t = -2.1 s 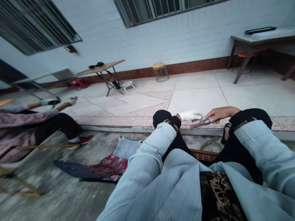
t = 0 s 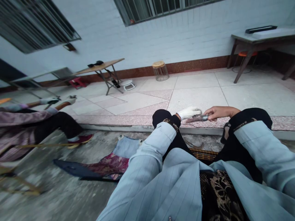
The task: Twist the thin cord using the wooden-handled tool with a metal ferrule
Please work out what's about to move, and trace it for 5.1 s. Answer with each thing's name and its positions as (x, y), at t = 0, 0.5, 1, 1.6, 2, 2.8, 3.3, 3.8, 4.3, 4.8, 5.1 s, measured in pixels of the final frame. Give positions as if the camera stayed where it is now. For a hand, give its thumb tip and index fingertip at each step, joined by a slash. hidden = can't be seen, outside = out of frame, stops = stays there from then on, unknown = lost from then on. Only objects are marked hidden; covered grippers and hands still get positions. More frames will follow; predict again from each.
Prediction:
wooden-handled tool with metal ferrule: (204, 118) (209, 105) (206, 107) (208, 106) (206, 112) (209, 118) (213, 95) (209, 115) (209, 99) (211, 105) (208, 124)
right hand: (208, 120)/(203, 118) (211, 107)/(212, 104) (209, 109)/(206, 107) (210, 109)/(211, 106) (209, 114)/(205, 113) (211, 119)/(210, 118) (212, 96)/(212, 97) (212, 117)/(214, 117) (210, 101)/(213, 105) (212, 107)/(214, 107) (213, 125)/(215, 125)

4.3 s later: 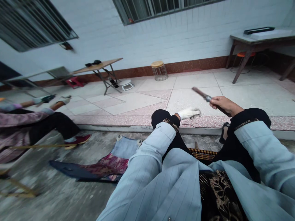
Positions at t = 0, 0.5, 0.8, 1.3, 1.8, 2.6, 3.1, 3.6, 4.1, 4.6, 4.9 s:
wooden-handled tool with metal ferrule: (208, 99) (210, 105) (208, 124) (214, 94) (206, 122) (211, 105) (207, 107) (208, 107) (207, 103) (214, 96) (208, 113)
right hand: (209, 101)/(212, 106) (211, 107)/(213, 107) (212, 125)/(214, 125) (212, 96)/(214, 101) (211, 124)/(213, 124) (212, 107)/(215, 107) (209, 110)/(210, 113) (211, 109)/(212, 109) (208, 106)/(211, 110) (214, 99)/(216, 102) (211, 115)/(211, 115)

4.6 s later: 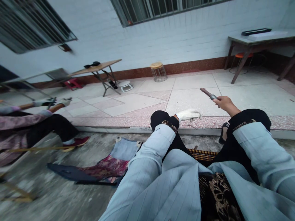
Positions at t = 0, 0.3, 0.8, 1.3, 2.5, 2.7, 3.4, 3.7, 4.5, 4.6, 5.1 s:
wooden-handled tool with metal ferrule: (212, 97) (207, 114) (209, 97) (206, 108) (208, 114) (206, 124) (209, 108) (205, 123) (209, 113) (208, 121) (212, 96)
left hand: (199, 117)/(198, 119) (199, 111)/(198, 114) (199, 115)/(198, 117) (198, 116)/(197, 118) (197, 118)/(196, 119) (199, 116)/(198, 117) (196, 119)/(194, 121) (200, 113)/(199, 116) (200, 116)/(199, 119) (200, 116)/(200, 118) (200, 113)/(201, 118)
right hand: (212, 100)/(215, 103) (210, 116)/(210, 115) (209, 99)/(212, 104) (208, 111)/(209, 111) (210, 116)/(213, 116) (209, 125)/(212, 125) (211, 111)/(213, 111) (210, 125)/(212, 126) (211, 116)/(213, 116) (211, 123)/(213, 123) (212, 97)/(214, 102)

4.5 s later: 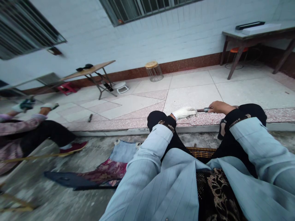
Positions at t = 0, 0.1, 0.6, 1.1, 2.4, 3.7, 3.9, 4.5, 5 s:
wooden-handled tool with metal ferrule: (206, 110) (206, 118) (208, 92) (206, 111) (203, 99) (205, 102) (204, 105) (205, 117) (201, 109)
left hand: (197, 114)/(196, 116) (197, 113)/(197, 116) (197, 111)/(198, 115) (195, 109)/(195, 112) (195, 111)/(197, 115) (198, 118)/(199, 121) (198, 119)/(199, 121) (196, 113)/(197, 115) unknown
right hand: (208, 113)/(210, 113) (208, 119)/(210, 120) (208, 94)/(210, 99) (208, 113)/(210, 113) (204, 103)/(208, 106) (206, 104)/(206, 104) (206, 107)/(207, 106) (208, 120)/(205, 118) (206, 114)/(200, 108)

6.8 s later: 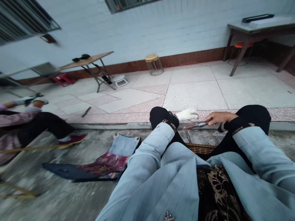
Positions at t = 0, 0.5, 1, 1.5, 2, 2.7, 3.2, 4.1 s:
wooden-handled tool with metal ferrule: (201, 124) (209, 98) (206, 123) (208, 100) (205, 125) (207, 105) (202, 119) hidden
right hand: (210, 124)/(203, 123) (213, 103)/(211, 100) (213, 123)/(208, 122) (212, 106)/(210, 103) (212, 125)/(208, 125) (212, 109)/(210, 107) (209, 121)/(203, 120) unknown

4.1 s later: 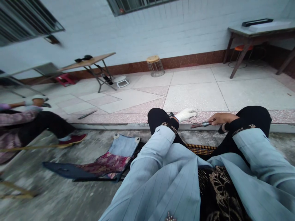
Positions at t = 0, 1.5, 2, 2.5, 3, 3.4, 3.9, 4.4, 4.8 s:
wooden-handled tool with metal ferrule: hidden (212, 98) (205, 127) (211, 99) (211, 98) (211, 97) (206, 119) (206, 102) (208, 105)
left hand: (197, 114)/(196, 117) (199, 117)/(199, 121) (198, 116)/(198, 118) (198, 117)/(198, 120) (198, 115)/(198, 118) (199, 115)/(199, 119) (200, 119)/(199, 122) stops

